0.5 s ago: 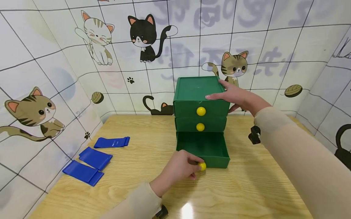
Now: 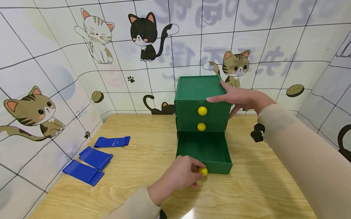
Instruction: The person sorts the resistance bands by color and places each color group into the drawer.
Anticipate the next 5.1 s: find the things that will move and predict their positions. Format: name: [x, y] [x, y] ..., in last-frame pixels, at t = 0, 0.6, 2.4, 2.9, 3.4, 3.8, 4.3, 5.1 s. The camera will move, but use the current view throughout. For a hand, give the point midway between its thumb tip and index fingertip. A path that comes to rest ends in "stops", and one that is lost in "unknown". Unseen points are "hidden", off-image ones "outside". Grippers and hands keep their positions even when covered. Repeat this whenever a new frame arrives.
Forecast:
blue resistance band: [83, 172] [83, 172] [90, 173] [89, 170] [88, 166] [87, 163] [120, 137] [187, 156]
left hand: [207, 175] [201, 172] [81, 163] unknown

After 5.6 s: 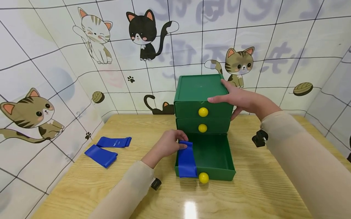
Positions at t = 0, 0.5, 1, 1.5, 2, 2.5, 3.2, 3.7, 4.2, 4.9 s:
blue resistance band: [101, 156] [101, 156] [101, 156] [101, 156] [101, 156] [101, 156] [99, 158] [102, 161] [100, 155] [122, 136]
left hand: [189, 145] [191, 145] [191, 141] [187, 140] [158, 130] [109, 133] [91, 149] [95, 152] [92, 141] [121, 114]

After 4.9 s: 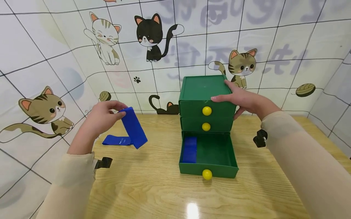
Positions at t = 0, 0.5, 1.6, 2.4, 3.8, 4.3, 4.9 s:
blue resistance band: [134, 128] [176, 132] [203, 149] [206, 149] [207, 147] [206, 148] [204, 151]
left hand: [129, 111] [175, 116] [205, 137] [210, 137] [207, 135] [207, 135] [206, 138]

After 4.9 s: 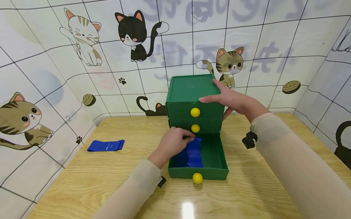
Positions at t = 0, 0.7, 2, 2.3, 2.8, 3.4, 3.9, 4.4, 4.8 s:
blue resistance band with white print: [106, 145] [106, 145] [106, 145] [106, 146] [110, 145] [110, 144] [114, 133] [122, 130] [130, 132]
left hand: [196, 139] [192, 140] [94, 139] [92, 145] [95, 146] [98, 140] [109, 123] [119, 119] [128, 120]

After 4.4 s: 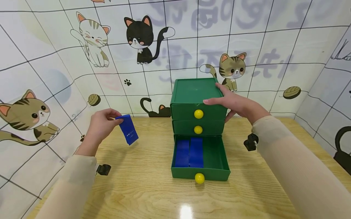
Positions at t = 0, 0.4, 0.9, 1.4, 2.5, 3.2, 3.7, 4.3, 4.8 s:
blue resistance band with white print: [128, 129] [137, 131] [149, 135] [160, 136] [220, 164] [217, 159] [216, 155] [215, 156] [214, 151]
left hand: [124, 119] [133, 120] [146, 123] [157, 123] [216, 144] [214, 143] [214, 145] [213, 144] [208, 162]

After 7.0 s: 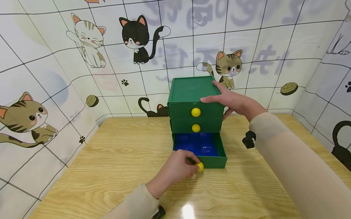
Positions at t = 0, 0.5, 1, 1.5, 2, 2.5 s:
green drawer with yellow knob: [200, 156] [200, 156] [200, 151] [200, 145] [201, 141] [202, 139]
left hand: [203, 168] [202, 167] [202, 161] [201, 152] [200, 147] [199, 141]

